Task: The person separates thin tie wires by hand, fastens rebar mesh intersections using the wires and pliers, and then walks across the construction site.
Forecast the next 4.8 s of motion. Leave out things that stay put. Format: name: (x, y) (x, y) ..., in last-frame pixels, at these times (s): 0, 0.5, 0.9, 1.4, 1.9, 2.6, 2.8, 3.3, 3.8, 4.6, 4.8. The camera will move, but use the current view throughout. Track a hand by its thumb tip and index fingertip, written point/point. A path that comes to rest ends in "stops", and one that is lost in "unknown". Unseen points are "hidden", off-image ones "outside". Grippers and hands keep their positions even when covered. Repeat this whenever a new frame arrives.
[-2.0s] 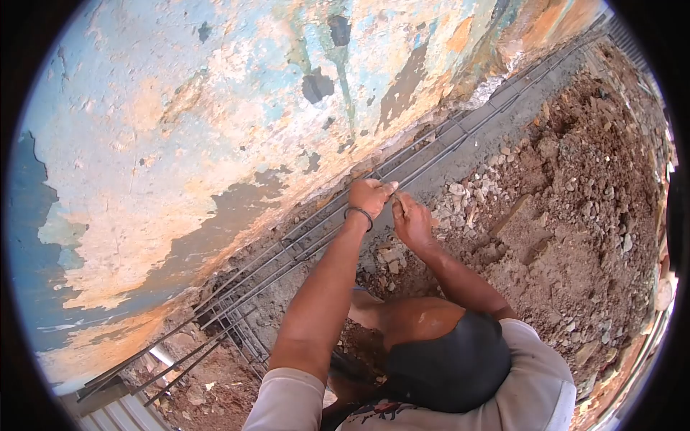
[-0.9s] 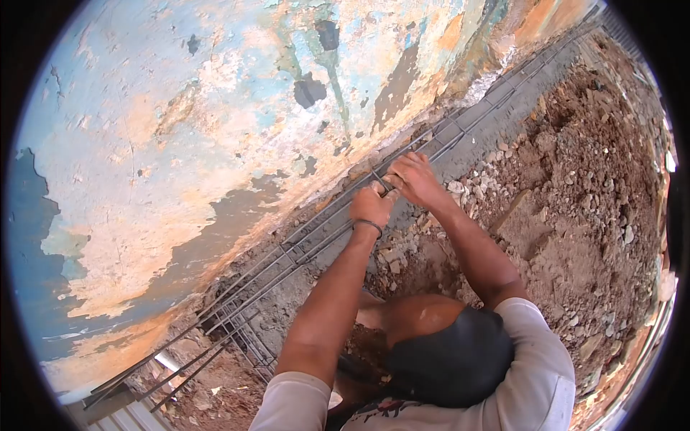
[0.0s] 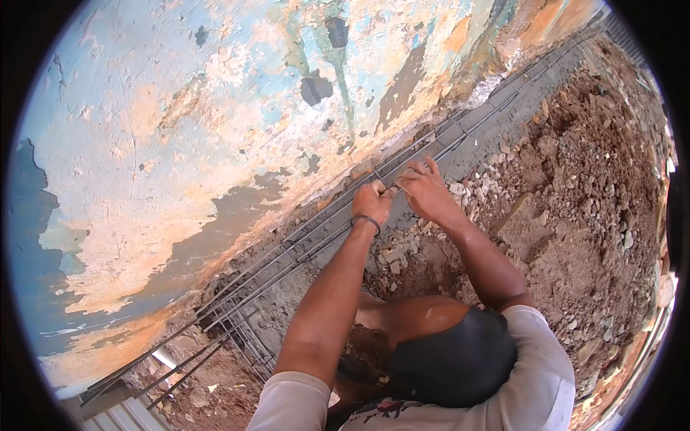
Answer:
metal pliers with blue handles: hidden hidden hidden hidden hidden hidden hidden hidden (312, 338) (341, 268) (356, 242)
left hand: (393, 192)/(384, 198) (394, 192)/(384, 200) (394, 191)/(385, 199) (388, 204)/(384, 190) (386, 192)/(385, 189) (391, 191)/(386, 195) (390, 192)/(386, 197) (347, 286)/(344, 273) (304, 341)/(288, 345) (333, 245)/(325, 251) (350, 224)/(345, 235)
right hand: (407, 192)/(398, 183) (419, 196)/(415, 183) (401, 200)/(397, 195) (402, 191)/(400, 198) (403, 194)/(408, 203) (397, 196)/(399, 196) (400, 189)/(401, 189) (390, 200)/(390, 188) (402, 183)/(406, 190) (355, 286)/(359, 271) (381, 268)/(377, 253)

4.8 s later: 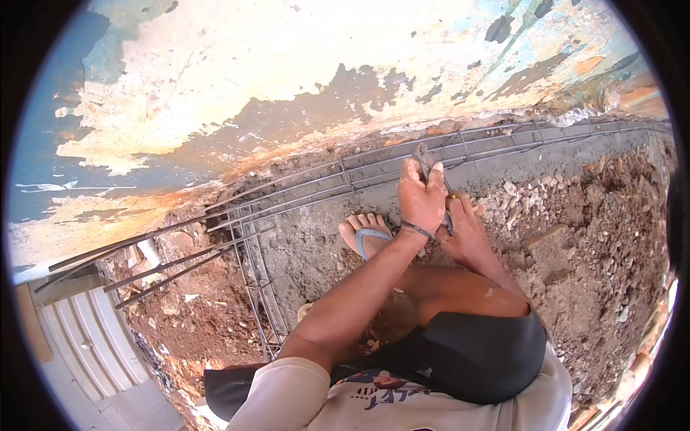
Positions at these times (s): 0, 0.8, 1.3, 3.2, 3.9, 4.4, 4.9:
metal pliers with blue handles: (436, 187) (504, 185) (503, 176) (484, 211) (491, 196) (504, 168) (491, 198)
left hand: (439, 167)/(430, 176) (415, 172)/(408, 169) stops
right hand: (446, 225)/(449, 208) (523, 211)/(524, 202) (534, 192)/(534, 177) (505, 218)/(485, 236) (508, 221)/(521, 204) (532, 182)/(533, 165) (503, 222)/(508, 223)

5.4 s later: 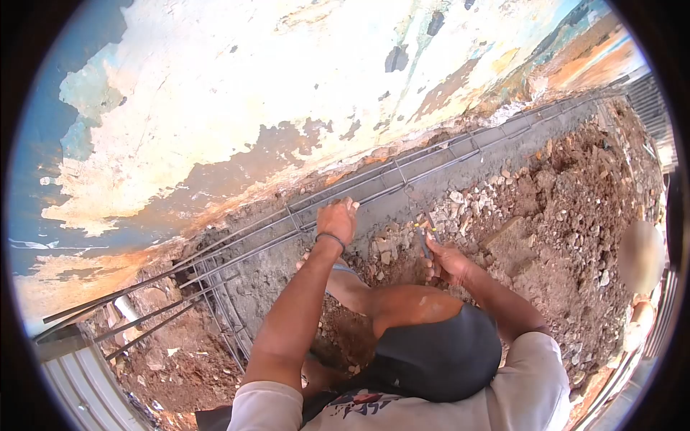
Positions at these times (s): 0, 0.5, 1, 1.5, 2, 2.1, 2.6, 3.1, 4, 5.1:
metal pliers with blue handles: (426, 223) (440, 196) (423, 209) (432, 212) (423, 221) (424, 225) (430, 212) (428, 223) (411, 254) (399, 260)
left hand: (356, 204)/(349, 205) (356, 204)/(350, 206) (357, 205)/(350, 208) (356, 204)/(348, 206) (357, 205)/(350, 208) (357, 204)/(350, 207) (355, 203)/(349, 206) (355, 202)/(349, 204) (354, 194)/(348, 198) (201, 354)/(202, 354)
right hand: (430, 239)/(425, 252) (459, 222)/(469, 199) (446, 225)/(441, 234) (452, 237)/(465, 210) (446, 231)/(437, 242) (449, 226)/(438, 245) (444, 235)/(458, 225) (436, 238)/(447, 231) (426, 272)/(426, 271) (445, 159)/(447, 139)

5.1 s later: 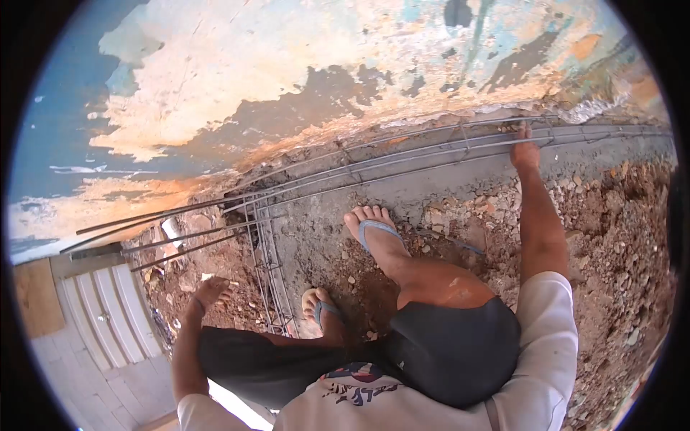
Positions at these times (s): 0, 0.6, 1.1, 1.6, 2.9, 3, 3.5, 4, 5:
left hand: (229, 283)/(230, 284) (216, 277)/(218, 277) (238, 286)/(240, 280) (210, 294)/(213, 294) (176, 193)/(189, 187) (172, 195)/(187, 193) (175, 192)/(188, 189) (174, 213)/(183, 201) outside
right hand: (518, 144)/(524, 124) (507, 177)/(513, 161) unknown

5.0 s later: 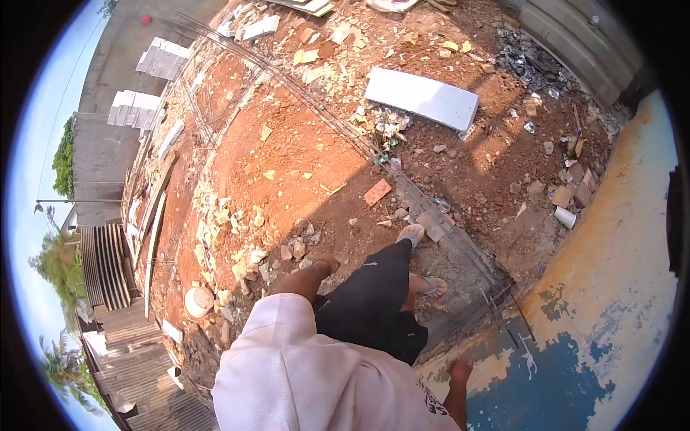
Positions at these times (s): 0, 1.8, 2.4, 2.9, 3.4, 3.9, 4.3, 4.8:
long metal bar tool: hidden (232, 123) (232, 123) (232, 123) (228, 125) (228, 91) (243, 107) hidden
left hand: (338, 267)/(331, 266) (232, 168)/(236, 172) (184, 107)/(184, 115) (191, 111)/(191, 118) (191, 116)/(193, 122) (192, 120)/(195, 125) (187, 114)/(187, 114) (196, 69)/(197, 70)
right hand: (462, 355)/(459, 356) (289, 73)/(292, 74) (225, 72)/(228, 71) (236, 100)/(237, 99) (232, 114)/(234, 113) (218, 92)/(223, 92) (214, 117)/(218, 122) (191, 210)/(194, 214)

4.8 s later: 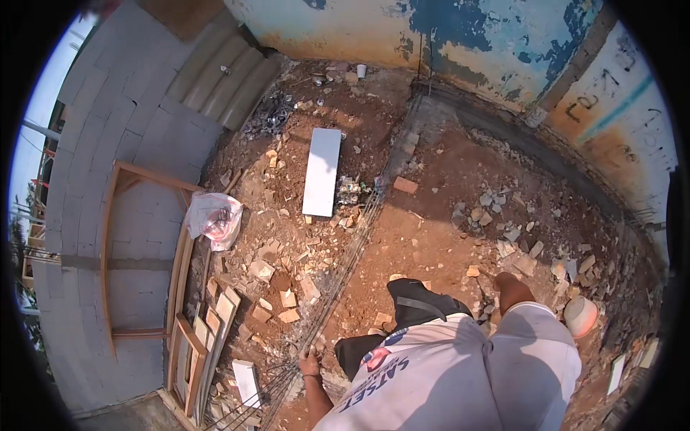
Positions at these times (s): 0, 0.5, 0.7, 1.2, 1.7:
long metal bar tool: hidden hidden hidden (442, 254) (454, 203)
left hand: (311, 348)/(313, 351) (317, 303)/(318, 307) (296, 284)/(298, 286) (314, 243)/(314, 243) (357, 178)/(353, 176)
right hand: (497, 290)/(499, 287) (492, 305)/(494, 305) (468, 286)/(471, 288) (441, 262)/(442, 270) (459, 198)/(462, 205)

